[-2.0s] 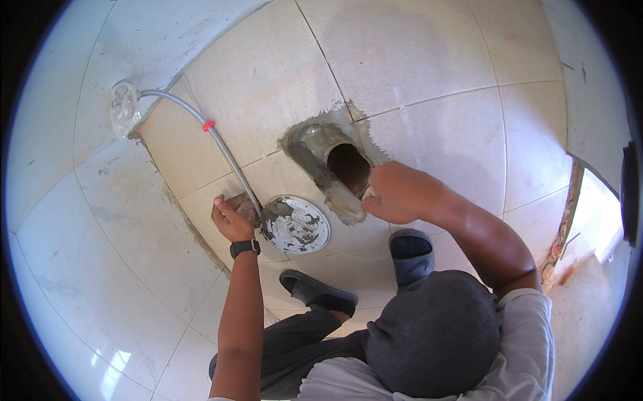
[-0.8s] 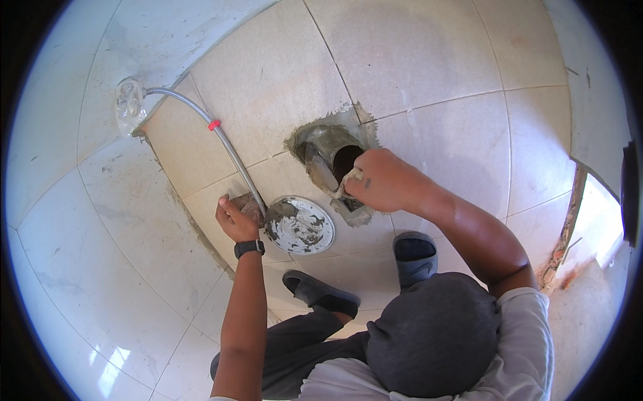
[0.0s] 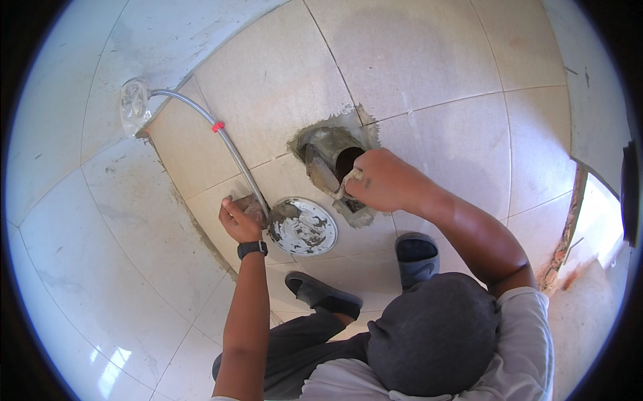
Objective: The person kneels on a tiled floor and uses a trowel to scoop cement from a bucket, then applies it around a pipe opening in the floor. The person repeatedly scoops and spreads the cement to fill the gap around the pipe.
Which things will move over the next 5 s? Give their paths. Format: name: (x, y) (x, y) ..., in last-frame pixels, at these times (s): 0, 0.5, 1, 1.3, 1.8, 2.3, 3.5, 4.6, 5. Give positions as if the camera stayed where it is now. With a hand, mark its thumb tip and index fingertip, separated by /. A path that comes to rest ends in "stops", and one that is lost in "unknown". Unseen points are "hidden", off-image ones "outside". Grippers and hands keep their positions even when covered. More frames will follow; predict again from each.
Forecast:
cement-covered pointed trowel: (332, 185) (328, 189) (333, 188) (328, 191) (335, 192) (341, 204) (339, 203) (331, 195) (330, 203)
right hand: (353, 182)/(367, 182) (350, 187)/(367, 188) (354, 187)/(370, 186) (347, 190)/(365, 188) (356, 195)/(371, 192) (360, 208)/(376, 202) (358, 206)/(375, 202) (349, 200)/(365, 195) (347, 211)/(363, 203)

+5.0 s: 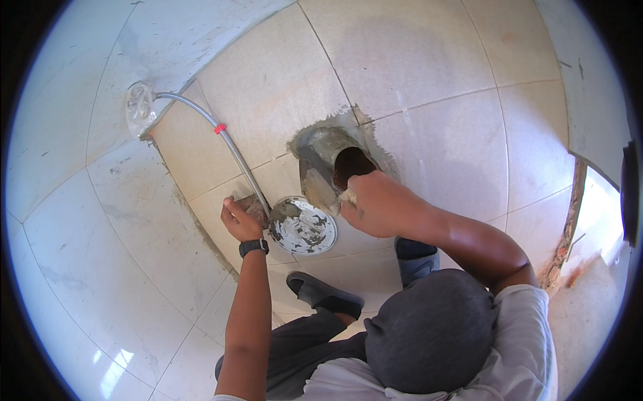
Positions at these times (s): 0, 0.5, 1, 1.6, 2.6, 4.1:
cement-covered pointed trowel: (329, 200) (327, 197) (327, 194) (385, 190) (342, 204) (433, 184)
round white bucket lid with cement: (302, 226) (302, 226) (302, 226) (302, 226) (297, 232) (265, 160)
right hand: (345, 208)/(360, 200) (344, 204)/(358, 199) (344, 201)/(359, 195) (419, 199)/(417, 191) (365, 191)/(364, 175) (406, 241)/(420, 190)

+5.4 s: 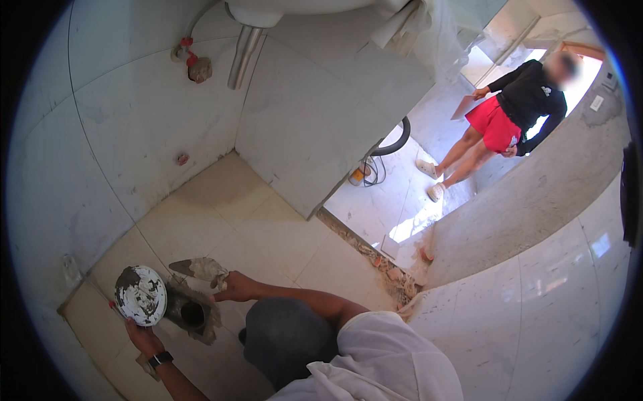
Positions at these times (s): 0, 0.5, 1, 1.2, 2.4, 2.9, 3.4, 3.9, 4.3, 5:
cement-covered pointed trowel: (209, 271) (208, 271) (208, 272) (208, 272) (172, 296) (179, 300) (178, 315) (176, 282) (203, 297) (218, 305)
round white bucket lid with cement: (141, 296) (140, 295) (141, 293) (141, 294) (126, 314) (120, 308) (120, 312) (130, 317) stops
left hand: (128, 318)/(127, 309) (125, 317)/(127, 309) (127, 316)/(129, 309) (127, 316)/(128, 309) (124, 338)/(126, 332) (121, 332)/(126, 327) (124, 336)/(126, 331) (130, 360)/(131, 354) (124, 358)/(125, 353) (121, 356)/(120, 350)
right hand: (213, 298)/(216, 287) (214, 298)/(217, 289) (214, 300)/(217, 290) (214, 300)/(217, 291) (177, 285)/(178, 273) (189, 284)/(181, 276) (188, 309)/(186, 300) (189, 282)/(190, 274) (218, 289)/(220, 281) (230, 287)/(231, 285)

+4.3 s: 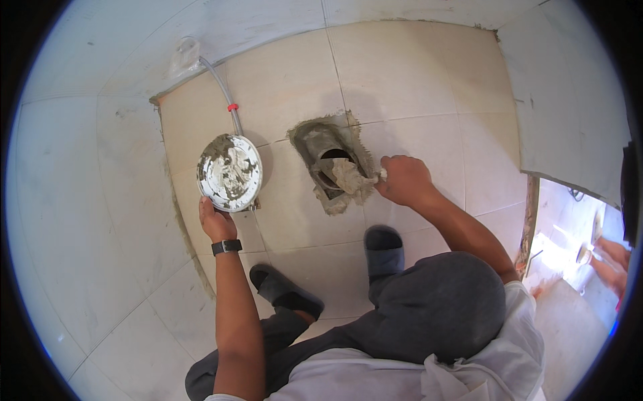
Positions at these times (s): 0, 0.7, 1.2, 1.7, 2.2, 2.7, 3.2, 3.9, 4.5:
cement-covered pointed trowel: (354, 177) (368, 203) (355, 210) (342, 219) (329, 227) (328, 233) (370, 224) (353, 180) (336, 197)
round white bucket lid with cement: (230, 173) (224, 165) (226, 163) (223, 176) (223, 159) (239, 167) (264, 181) (274, 190) (269, 191)
left hand: (204, 197)/(209, 190) (200, 194)/(204, 185) (199, 193)/(205, 184) (167, 192)/(182, 188) (167, 193)/(179, 171) (183, 189)/(195, 171) (214, 198)/(224, 183) (234, 174)/(247, 170) (232, 171)/(245, 169)
right hand: (380, 182)/(388, 173) (398, 194)/(399, 191) (382, 202)/(383, 197) (363, 200)/(365, 200) (357, 243)/(357, 241) (366, 237)/(376, 226) (409, 232)/(420, 220) (390, 170)/(387, 144) (368, 191)/(365, 168)

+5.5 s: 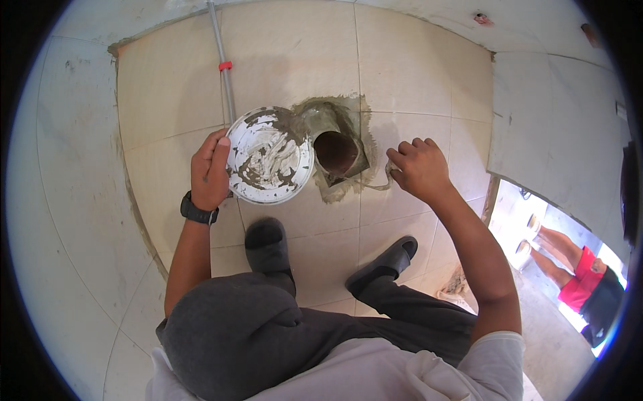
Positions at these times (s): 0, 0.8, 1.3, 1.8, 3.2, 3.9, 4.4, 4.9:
cement-covered pointed trowel: (365, 184) (347, 190) (361, 182) (368, 181) (361, 167) (386, 172) (370, 195) (354, 196)
round white bucket lid with cement: (268, 155) (267, 154) (265, 156) (265, 155) (267, 170) (262, 163) (261, 159) (259, 159)
left hand: (224, 140)/(235, 131) (220, 141)/(232, 131) (216, 143)/(228, 133) (216, 142)/(229, 132) (228, 143)/(240, 143) (219, 141)/(228, 138) (212, 142)/(222, 133) (211, 142)/(221, 132)
right hand: (396, 170)/(395, 158) (371, 185)/(375, 180) (373, 153)/(374, 151) (389, 155)/(388, 154) (400, 152)/(392, 127) (422, 171)/(420, 151) (397, 187)/(401, 175) (386, 192)/(388, 190)

